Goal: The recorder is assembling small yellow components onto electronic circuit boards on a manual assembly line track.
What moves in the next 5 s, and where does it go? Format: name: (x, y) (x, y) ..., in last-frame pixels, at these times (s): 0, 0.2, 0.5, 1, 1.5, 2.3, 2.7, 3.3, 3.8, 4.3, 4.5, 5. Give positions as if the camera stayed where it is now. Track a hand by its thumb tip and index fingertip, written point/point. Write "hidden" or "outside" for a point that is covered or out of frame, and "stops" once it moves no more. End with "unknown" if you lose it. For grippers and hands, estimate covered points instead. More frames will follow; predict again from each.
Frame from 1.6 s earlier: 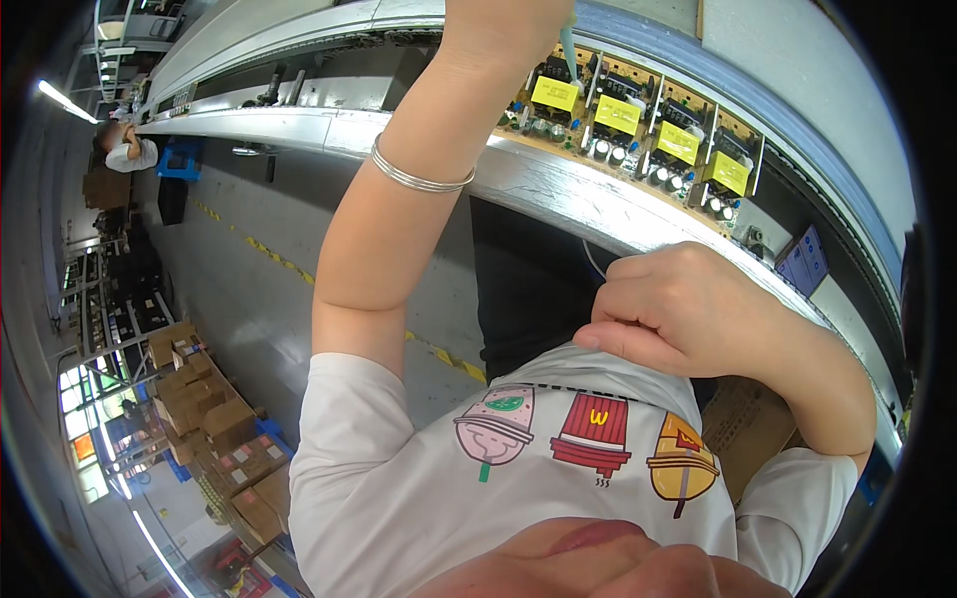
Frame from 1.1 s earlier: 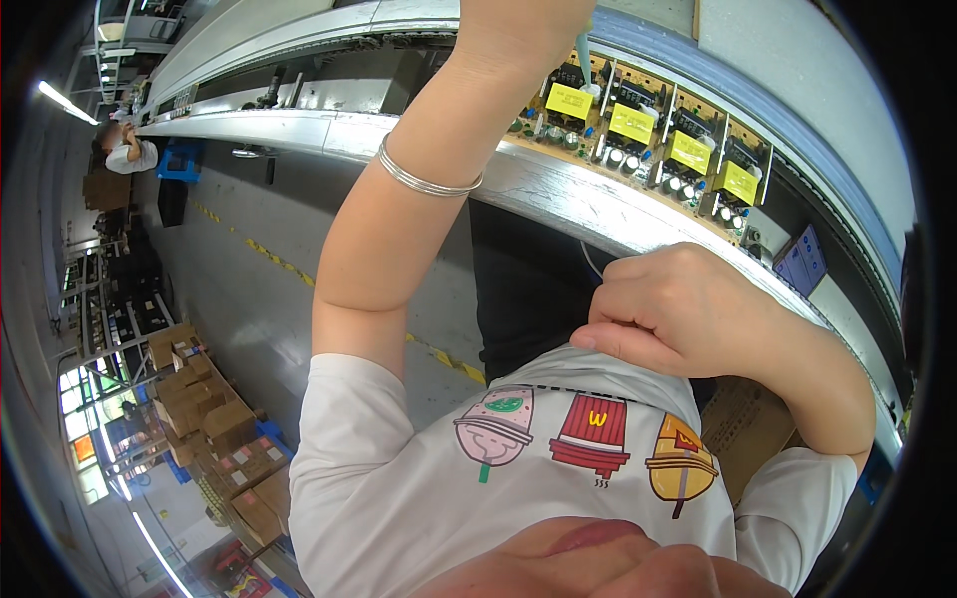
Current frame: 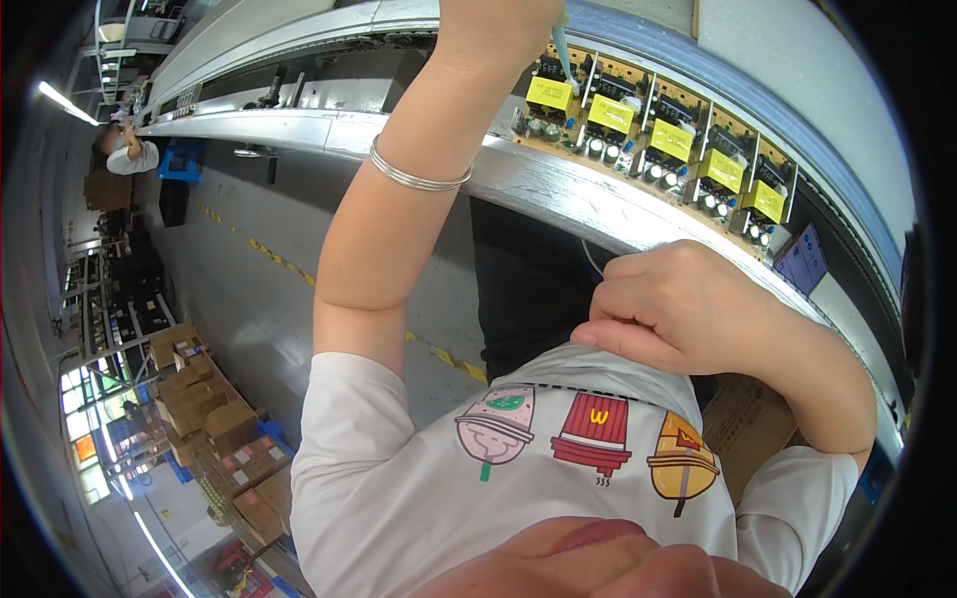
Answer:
circuit board panel with yellow transformers: (667, 145) (667, 145) (667, 145) (646, 93) (647, 118) (751, 161) (737, 127) stops
glue dispenser with blue nozzle: (561, 42) (568, 45) (553, 52) outside outside stops

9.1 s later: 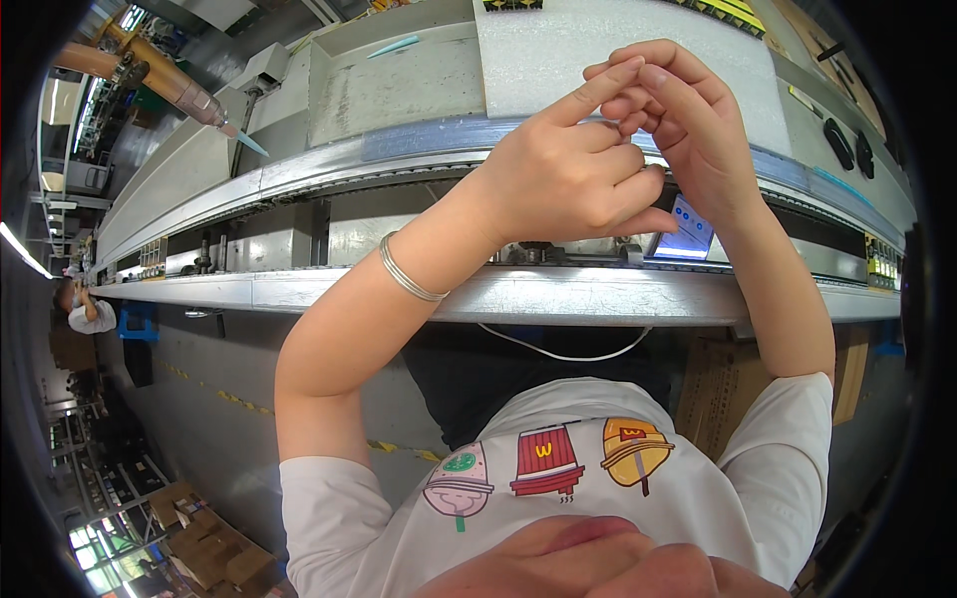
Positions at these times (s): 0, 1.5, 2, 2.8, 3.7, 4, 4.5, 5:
right hand: (639, 67)/(600, 59) (631, 63)/(591, 46) (637, 65)/(594, 50) (647, 74)/(609, 59) (644, 73)/(609, 59) (650, 80)/(616, 66) (650, 66)/(617, 49) (660, 39)/(627, 26)

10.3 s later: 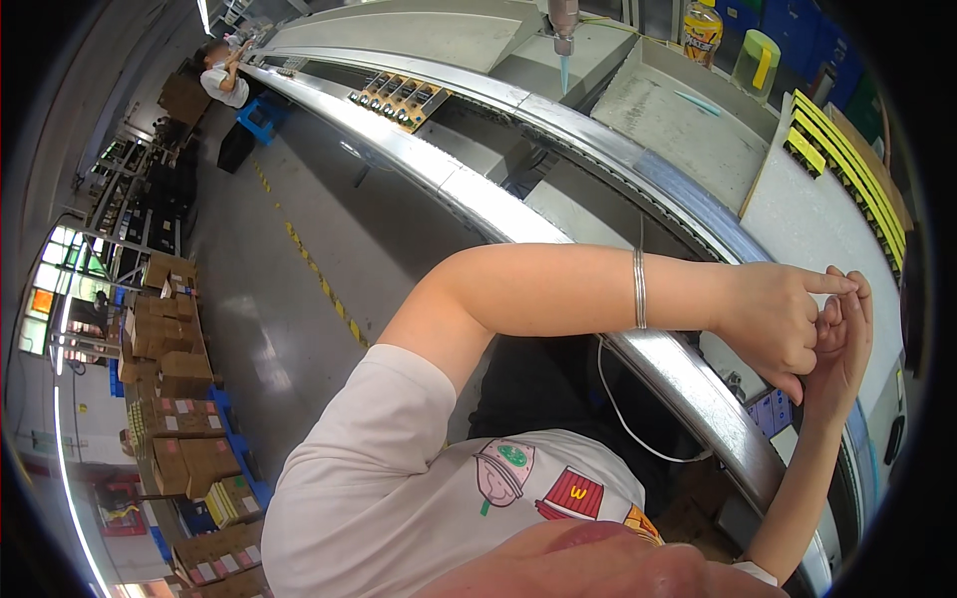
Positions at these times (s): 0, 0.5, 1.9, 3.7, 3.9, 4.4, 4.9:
left hand: (791, 396)/(787, 352) (792, 394)/(786, 351) (794, 391)/(780, 348) (797, 377)/(781, 346) stops
right hand: (850, 293)/(844, 266) (849, 293)/(843, 269) (843, 289)/(838, 268) (832, 280)/(824, 258) stops

